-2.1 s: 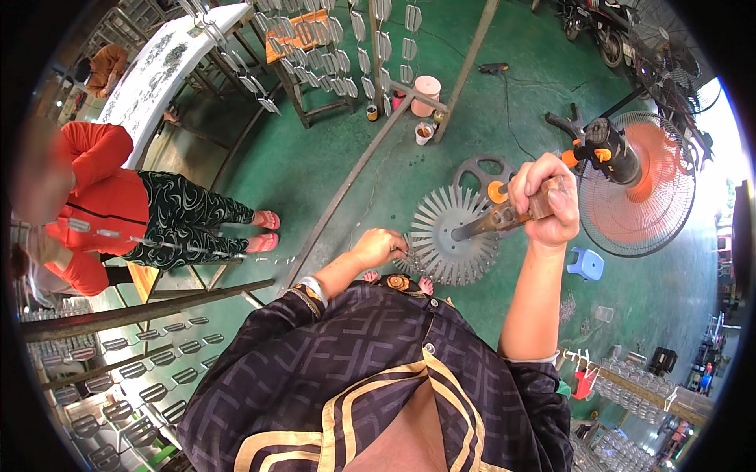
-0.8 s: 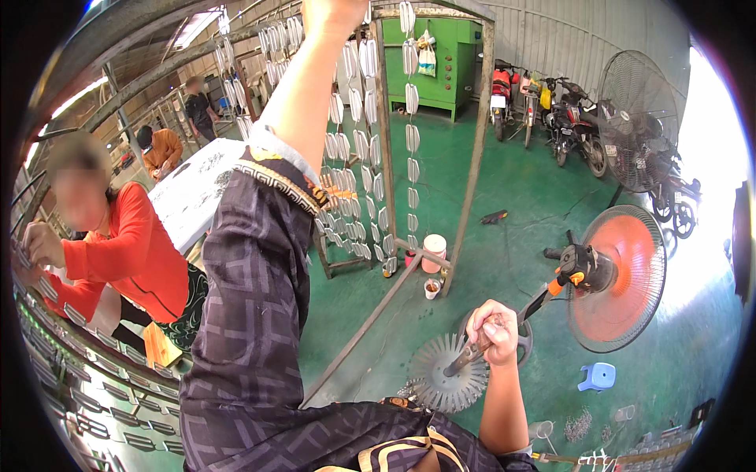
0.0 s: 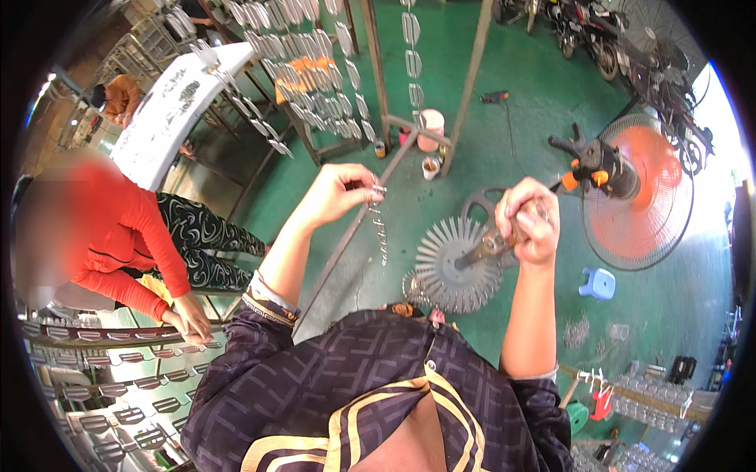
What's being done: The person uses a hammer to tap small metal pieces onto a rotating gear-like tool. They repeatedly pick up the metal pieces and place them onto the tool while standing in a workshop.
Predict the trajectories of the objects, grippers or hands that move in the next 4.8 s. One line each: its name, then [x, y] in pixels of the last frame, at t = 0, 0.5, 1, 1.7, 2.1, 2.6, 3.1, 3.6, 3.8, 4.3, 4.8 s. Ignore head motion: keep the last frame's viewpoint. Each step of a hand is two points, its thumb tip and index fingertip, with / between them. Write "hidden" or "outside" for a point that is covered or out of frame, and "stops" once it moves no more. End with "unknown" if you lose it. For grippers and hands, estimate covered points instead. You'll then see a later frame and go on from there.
spoked metal disc rack with pole handle: [474, 256] [466, 252] [469, 251] [480, 266] [493, 277] [497, 282] [498, 281] [481, 278] [479, 274] [467, 270] [467, 269]
string of metal buckles: [379, 222] [406, 278] [413, 283] hidden hidden hidden hidden hidden hidden hidden hidden
string of metal buckles: [412, 64] [412, 64] [412, 64] [412, 64] [412, 64] outside outside [391, 134] [397, 205] [397, 269] [409, 284]
left hand: [379, 197]/[372, 193] [402, 278]/[401, 271] [410, 288]/[412, 281] [404, 42]/[399, 35] unknown
right hand: [522, 217]/[514, 211] [528, 217]/[517, 208] [528, 225]/[516, 216] [507, 240]/[502, 232] [512, 245]/[503, 236] [510, 251]/[505, 245] [519, 243]/[521, 237] [516, 228]/[510, 214] [517, 221]/[514, 212] [514, 213]/[503, 201] [510, 219]/[499, 208]

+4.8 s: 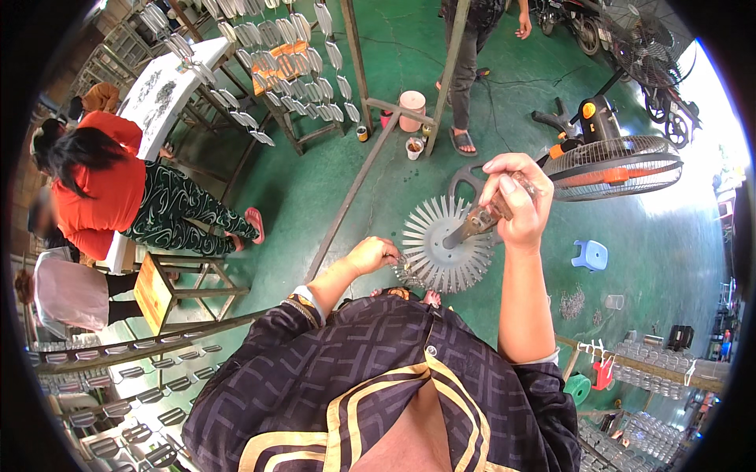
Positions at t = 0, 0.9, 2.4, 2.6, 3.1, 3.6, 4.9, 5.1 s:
spoked metal disc rack with pole handle: [463, 232] [475, 244] [476, 243] [472, 229] [466, 227] [466, 230] [485, 249] [488, 247]
string of metal buckles: hidden outside [378, 210] [388, 229] [403, 262] [404, 268] hidden hidden
right hand: [504, 177]/[491, 166] [494, 189]/[488, 183] [514, 195]/[500, 188] [519, 183]/[504, 175] [521, 184]/[502, 173] [515, 188]/[497, 178] [504, 202]/[495, 195] [507, 202]/[498, 193]

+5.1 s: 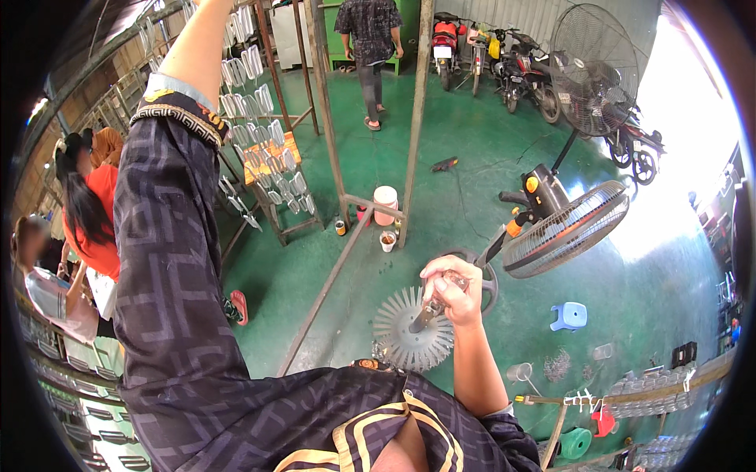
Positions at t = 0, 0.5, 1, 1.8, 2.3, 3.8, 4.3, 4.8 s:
spoked metal disc rack with pole handle: [422, 320] [415, 319] [405, 315] [394, 310] [397, 310] [413, 321] [402, 313] [396, 305]
string of metal buckles: [279, 136] [269, 159] [322, 277] [370, 346] [373, 350] hidden hidden hidden
string of metal buckles: hidden hidden hidden hidden hidden [252, 106] [279, 201] [338, 309]
left hand: outside outside/[224, 6] [317, 244]/[315, 241] [367, 346]/[367, 339] [371, 350]/[370, 344] outside [236, 47]/[233, 56] [338, 296]/[338, 289]
right hand: [436, 282]/[427, 276] [440, 278]/[432, 272] [446, 281]/[433, 272] [444, 284]/[427, 273] [439, 286]/[422, 277] [429, 287]/[416, 280] [441, 275]/[439, 270] [455, 262]/[439, 260]

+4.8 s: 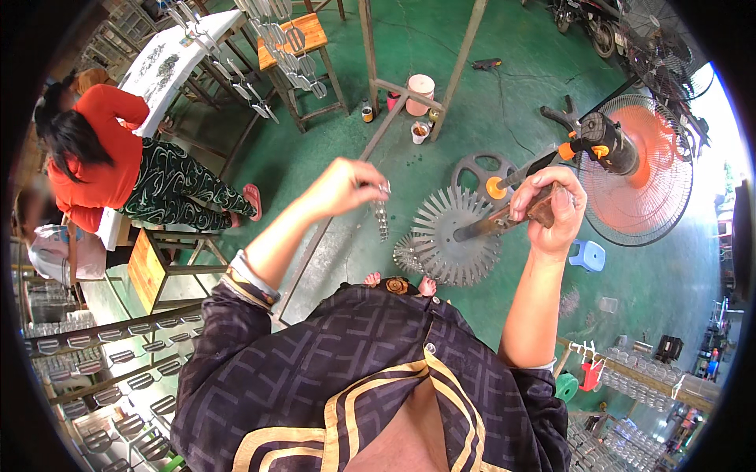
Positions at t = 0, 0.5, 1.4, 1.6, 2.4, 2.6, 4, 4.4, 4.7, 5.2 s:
spoked metal disc rack with pole handle: [475, 229] [470, 228] [475, 237] [476, 240] [494, 244] [493, 246] [478, 234] [475, 233] [475, 233] [473, 246]
string of metal buckles: [382, 215] [401, 250] hidden hidden hidden hidden hidden hidden hidden hidden
string of metal buckles: hidden hidden hidden hidden outside outside [396, 228] [407, 253] [407, 254] hidden
left hand: [382, 199]/[383, 190] [399, 250]/[397, 243] [329, 69]/[329, 64] unknown
right hand: [562, 194]/[535, 183] [562, 198]/[531, 184] [551, 202]/[524, 194] [545, 197]/[521, 190] [531, 203]/[515, 198] [531, 202]/[515, 196] [555, 198]/[525, 193] [557, 204]/[529, 195] [560, 205]/[529, 199] [548, 219]/[521, 211]

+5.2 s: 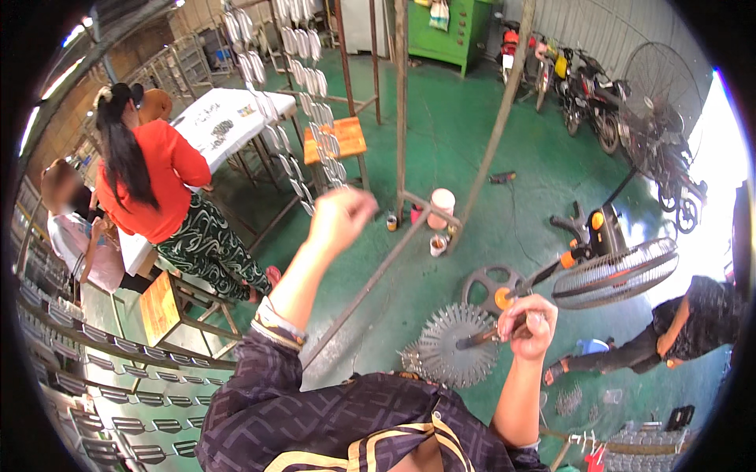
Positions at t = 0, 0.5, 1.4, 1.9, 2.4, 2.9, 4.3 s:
string of metal buckles: [274, 136] [269, 106] [316, 176] [396, 310] [412, 349] [413, 354] hidden
string of metal buckles: hidden hidden [285, 158] [285, 158] [285, 158] [285, 158] [258, 97]
left hand: [372, 208]/[369, 202] outside [295, 54]/[291, 52] [396, 298]/[397, 292] [407, 349]/[408, 345] [411, 354]/[413, 350] outside

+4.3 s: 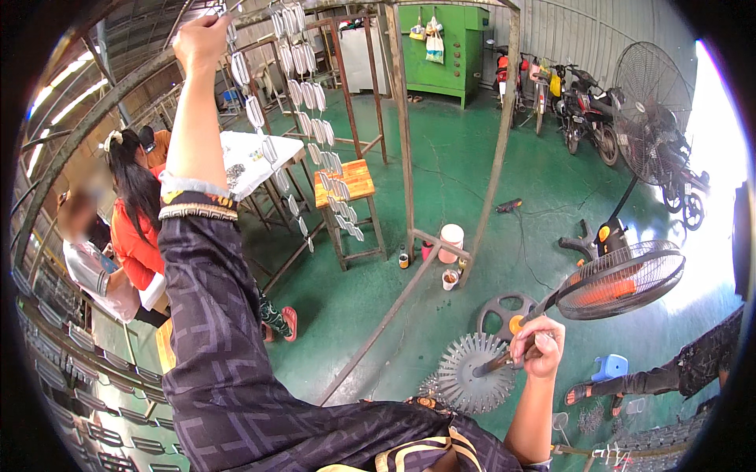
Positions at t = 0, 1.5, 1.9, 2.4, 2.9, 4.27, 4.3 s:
string of metal buckles: [267, 147] [427, 378] [428, 382] hidden hidden hidden hidden
string of metal buckles: hidden hidden hidden hidden [310, 132] [401, 306] [403, 321]
left hand: [229, 17]/[217, 18] [423, 375]/[425, 370] [427, 378]/[428, 374] [399, 257]/[399, 253] [312, 11]/[286, 11] [399, 277]/[398, 274] [402, 291]/[401, 288]
right hand: [541, 337]/[523, 337] [547, 339]/[525, 338] [548, 341]/[526, 341] [544, 345]/[523, 346] [539, 352]/[521, 347] [547, 329]/[536, 328] [545, 328]/[534, 328]

